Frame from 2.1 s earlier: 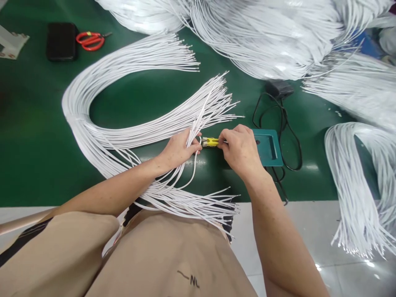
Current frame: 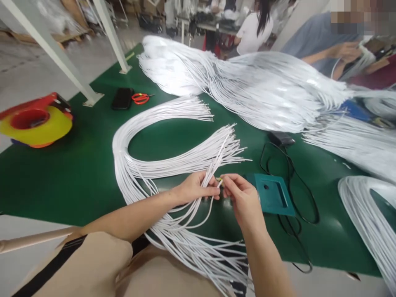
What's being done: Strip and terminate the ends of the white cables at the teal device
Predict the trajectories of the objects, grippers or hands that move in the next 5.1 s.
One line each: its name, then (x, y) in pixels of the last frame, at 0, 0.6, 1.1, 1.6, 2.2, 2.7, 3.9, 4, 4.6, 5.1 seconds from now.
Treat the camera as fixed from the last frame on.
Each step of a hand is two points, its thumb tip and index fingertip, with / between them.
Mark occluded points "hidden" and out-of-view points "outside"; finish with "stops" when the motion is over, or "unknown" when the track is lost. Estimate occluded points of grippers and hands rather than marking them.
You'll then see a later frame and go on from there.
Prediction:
left hand: (223, 193)/(212, 188) (224, 194)/(212, 186) (226, 198)/(214, 189) (226, 195)/(216, 190) (223, 194)/(216, 189) (223, 196)/(216, 190) (220, 191)/(211, 184) (220, 191)/(211, 183) (220, 196)/(210, 183) (219, 195)/(222, 180)
right hand: (225, 176)/(224, 178) (223, 179)/(222, 185) (227, 176)/(221, 186) (233, 181)/(227, 190) (233, 185)/(226, 188) (232, 188)/(227, 189) (230, 182)/(224, 182) (232, 179)/(223, 179) (229, 177)/(219, 184) (221, 184)/(219, 187)

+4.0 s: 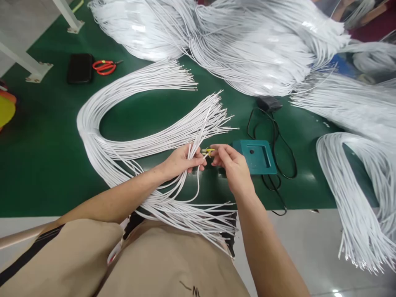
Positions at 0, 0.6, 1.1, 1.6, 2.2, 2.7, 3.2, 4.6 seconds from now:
left hand: (208, 160)/(198, 154) (208, 165)/(198, 154) (207, 164)/(210, 150) (206, 160)/(205, 150) (206, 158)/(205, 148) (205, 158)/(202, 149) (201, 159)/(201, 150) (202, 155)/(209, 154)
right hand: (219, 146)/(211, 148) (216, 144)/(207, 154) (208, 153)/(207, 156) (207, 155)/(203, 157) (209, 153)/(205, 159) (221, 152)/(215, 151) (223, 149)/(217, 153) (199, 156)/(200, 158)

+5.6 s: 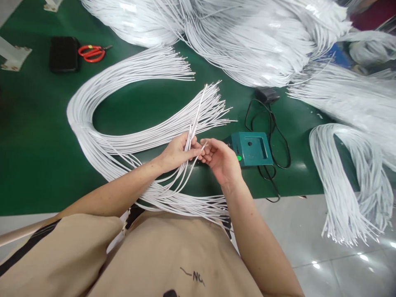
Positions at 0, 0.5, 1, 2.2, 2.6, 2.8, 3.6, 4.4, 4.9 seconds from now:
left hand: (204, 152)/(194, 146) (205, 151)/(198, 145) (204, 153)/(206, 142) (201, 151)/(201, 140) (201, 152)/(201, 142) (201, 152)/(200, 142) (204, 156)/(203, 148) (207, 152)/(193, 149) (207, 153)/(194, 150)
right hand: (209, 139)/(204, 144) (210, 141)/(208, 149) (207, 145)/(207, 149) (217, 146)/(212, 143) (221, 143)/(221, 132) (230, 138)/(234, 126) (209, 147)/(210, 150) (208, 140)/(208, 142) (213, 138)/(210, 146)

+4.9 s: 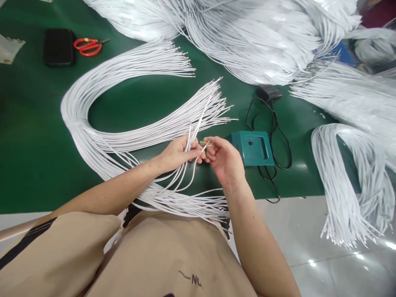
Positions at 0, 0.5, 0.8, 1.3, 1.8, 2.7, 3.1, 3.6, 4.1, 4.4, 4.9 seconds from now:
left hand: (206, 152)/(193, 149) (207, 153)/(194, 150) (206, 153)/(194, 150) (205, 153)/(209, 137) (204, 152)/(206, 141) (200, 151)/(201, 139) (200, 152)/(200, 140) (202, 150)/(200, 143) (199, 153)/(200, 142) (202, 157)/(192, 144) (203, 158)/(193, 146)
right hand: (212, 137)/(209, 144) (214, 137)/(209, 149) (213, 139)/(208, 147) (209, 144)/(208, 145) (209, 146)/(206, 151) (217, 143)/(213, 145) (228, 138)/(230, 125) (186, 179)/(188, 184) (189, 164)/(191, 175) (200, 150)/(202, 152) (202, 141)/(204, 145)

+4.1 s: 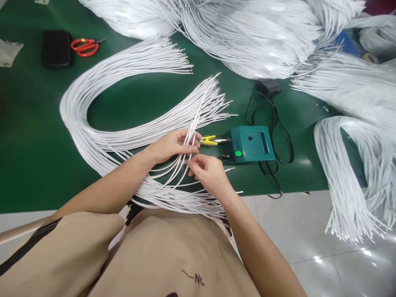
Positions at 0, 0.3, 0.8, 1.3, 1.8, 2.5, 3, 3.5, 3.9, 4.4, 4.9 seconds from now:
left hand: (197, 150)/(198, 139) (201, 154)/(191, 141) (202, 154)/(191, 143) (201, 151)/(191, 143) (202, 149)/(203, 135) (202, 147)/(202, 140) (200, 146)/(198, 135) (199, 148)/(198, 138) (198, 145)/(196, 133) (200, 146)/(202, 142) (202, 150)/(192, 146)
right hand: (188, 161)/(191, 171) (198, 146)/(201, 148) (200, 137)/(203, 141) (205, 131)/(205, 144) (207, 137)/(203, 142) (206, 144)/(202, 150) (217, 141)/(213, 142) (221, 137)/(219, 133) (214, 141)/(212, 134) (193, 165)/(195, 173) (197, 138)/(202, 143)

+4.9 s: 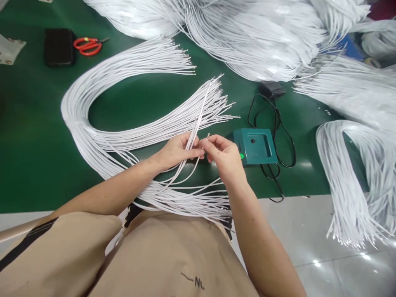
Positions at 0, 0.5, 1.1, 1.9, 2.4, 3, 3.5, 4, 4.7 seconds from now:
left hand: (205, 152)/(195, 148) (205, 151)/(195, 148) (205, 151)/(193, 147) (205, 150)/(210, 139) (204, 152)/(208, 135) (204, 153)/(209, 131) (204, 151)/(211, 138) (202, 148)/(204, 135) (202, 151)/(202, 138)
right hand: (200, 140)/(205, 145) (208, 138)/(207, 143) (212, 133)/(208, 144) (208, 142)/(207, 145) (210, 143)/(206, 149) (205, 142)/(203, 141) (207, 143)/(206, 148) (219, 142)/(214, 139) (216, 145)/(212, 137)

